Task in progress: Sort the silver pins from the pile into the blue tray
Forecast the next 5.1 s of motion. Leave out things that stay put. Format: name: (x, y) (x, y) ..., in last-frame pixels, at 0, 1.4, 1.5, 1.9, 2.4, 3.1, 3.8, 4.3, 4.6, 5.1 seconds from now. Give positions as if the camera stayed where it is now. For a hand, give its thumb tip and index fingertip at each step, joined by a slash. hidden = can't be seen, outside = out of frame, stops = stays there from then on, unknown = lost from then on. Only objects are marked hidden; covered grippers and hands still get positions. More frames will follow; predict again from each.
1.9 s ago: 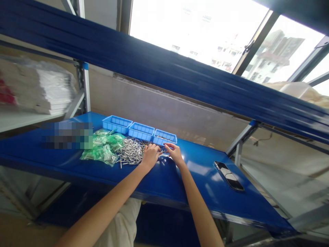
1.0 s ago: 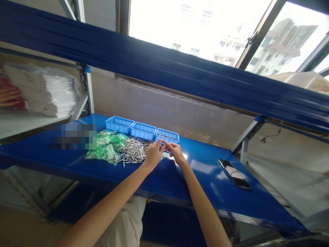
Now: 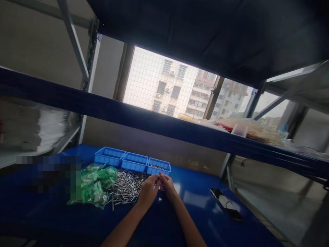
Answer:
silver pin: (158, 177) (158, 177) (159, 178) (159, 176) (158, 178) (160, 178) (168, 175) (165, 178) (167, 174) (164, 168)
left hand: (158, 181)/(161, 180) (159, 178)/(157, 176) (159, 178)/(157, 177) (158, 180)/(157, 179) (158, 181)/(158, 181) (159, 184)/(159, 181) (155, 187)/(156, 185) (155, 194)/(157, 195) (151, 199)/(155, 199) (158, 180)/(160, 180)
right hand: (160, 173)/(158, 178) (160, 176)/(158, 176) (160, 175)/(158, 176) (160, 177)/(158, 176) (159, 175)/(157, 174) (161, 176)/(159, 175) (168, 174)/(167, 173) (165, 177)/(164, 176) (167, 172)/(166, 172) (164, 167)/(163, 167)

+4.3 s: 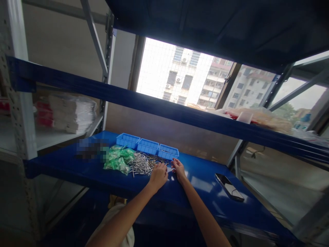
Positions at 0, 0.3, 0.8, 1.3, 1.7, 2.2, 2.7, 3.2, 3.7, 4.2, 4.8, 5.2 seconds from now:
silver pin: (173, 161) (175, 158) (172, 153) (184, 156) (184, 157) (183, 156) (185, 156) (178, 153) (170, 152) (170, 152) (168, 152) hidden
left hand: (165, 172)/(167, 173) (162, 174)/(164, 175) (167, 162)/(169, 162) (157, 153)/(155, 147) (155, 154)/(155, 149) (154, 153)/(154, 147) (144, 145)/(143, 141) (162, 156)/(165, 155) (161, 160)/(165, 151) (162, 159)/(164, 152) (166, 155)/(167, 158) (162, 149)/(162, 151)
right hand: (173, 160)/(173, 159) (175, 156)/(175, 157) (173, 152)/(172, 152) (187, 156)/(184, 155) (186, 156)/(184, 155) (185, 155)/(183, 156) (185, 155)/(184, 157) (178, 151)/(178, 152) (170, 152)/(169, 152) (170, 152)/(169, 152) (169, 151)/(168, 152) (165, 153)/(164, 154)

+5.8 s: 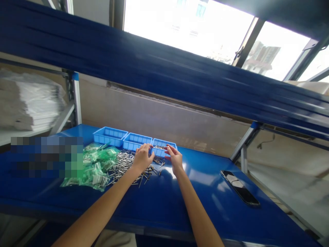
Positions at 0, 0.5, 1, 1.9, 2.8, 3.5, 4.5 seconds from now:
silver pin: hidden hidden (158, 163) (160, 150) hidden hidden hidden
left hand: (153, 152)/(154, 149) (164, 173)/(159, 170) (159, 164)/(156, 164) (160, 150)/(157, 156) (154, 153)/(153, 154) (158, 164)/(154, 163) (156, 159)/(154, 158)
right hand: (167, 147)/(166, 145) (160, 162)/(163, 158) (159, 161)/(161, 160) (162, 150)/(159, 151) (165, 150)/(165, 145) (160, 164)/(163, 162) (162, 161)/(162, 159)

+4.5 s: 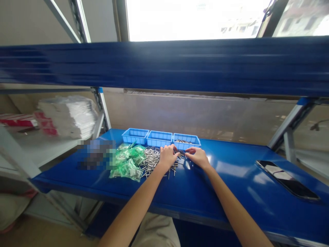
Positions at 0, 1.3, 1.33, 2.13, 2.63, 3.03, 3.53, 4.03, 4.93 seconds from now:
silver pin: (184, 152) (185, 145) (185, 145) (184, 143) (181, 142) (183, 142) (186, 142) hidden hidden
left hand: (179, 152)/(177, 152) (180, 148)/(178, 150) (180, 149)/(178, 150) (182, 147)/(180, 146) (179, 141)/(179, 142) (180, 144)/(180, 144) (173, 139)/(177, 141) stops
right hand: (186, 154)/(185, 152) (185, 146)/(184, 146) (185, 145)/(185, 146) (185, 145)/(183, 144) (184, 145)/(183, 143) (186, 142)/(184, 142) (188, 142)/(186, 141) (180, 152)/(181, 149) (177, 159)/(175, 156)

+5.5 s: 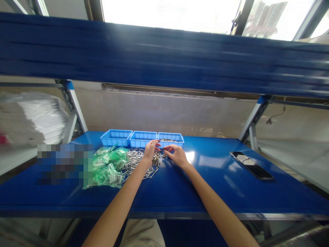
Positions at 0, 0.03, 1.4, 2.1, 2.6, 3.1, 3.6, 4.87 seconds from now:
silver pin: (163, 150) (164, 149) (167, 142) (168, 142) hidden hidden hidden hidden
left hand: (158, 141)/(161, 142) (159, 141)/(161, 142) (167, 145)/(165, 142) (166, 145)/(164, 142) (159, 139)/(164, 140) (159, 142)/(163, 141) (168, 155)/(169, 154) (175, 156)/(176, 155)
right hand: (164, 151)/(163, 150) (164, 151)/(163, 149) (169, 141)/(168, 144) (171, 143)/(169, 144) (167, 146)/(169, 151) (170, 144)/(169, 143) (176, 151)/(182, 158) unknown

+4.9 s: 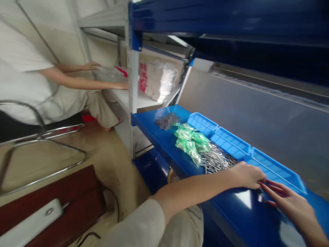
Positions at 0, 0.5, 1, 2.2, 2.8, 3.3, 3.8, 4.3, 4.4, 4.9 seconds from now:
silver pin: hidden hidden hidden (249, 170) (250, 169) (246, 167) (247, 166) (259, 168) (262, 168) (262, 168)

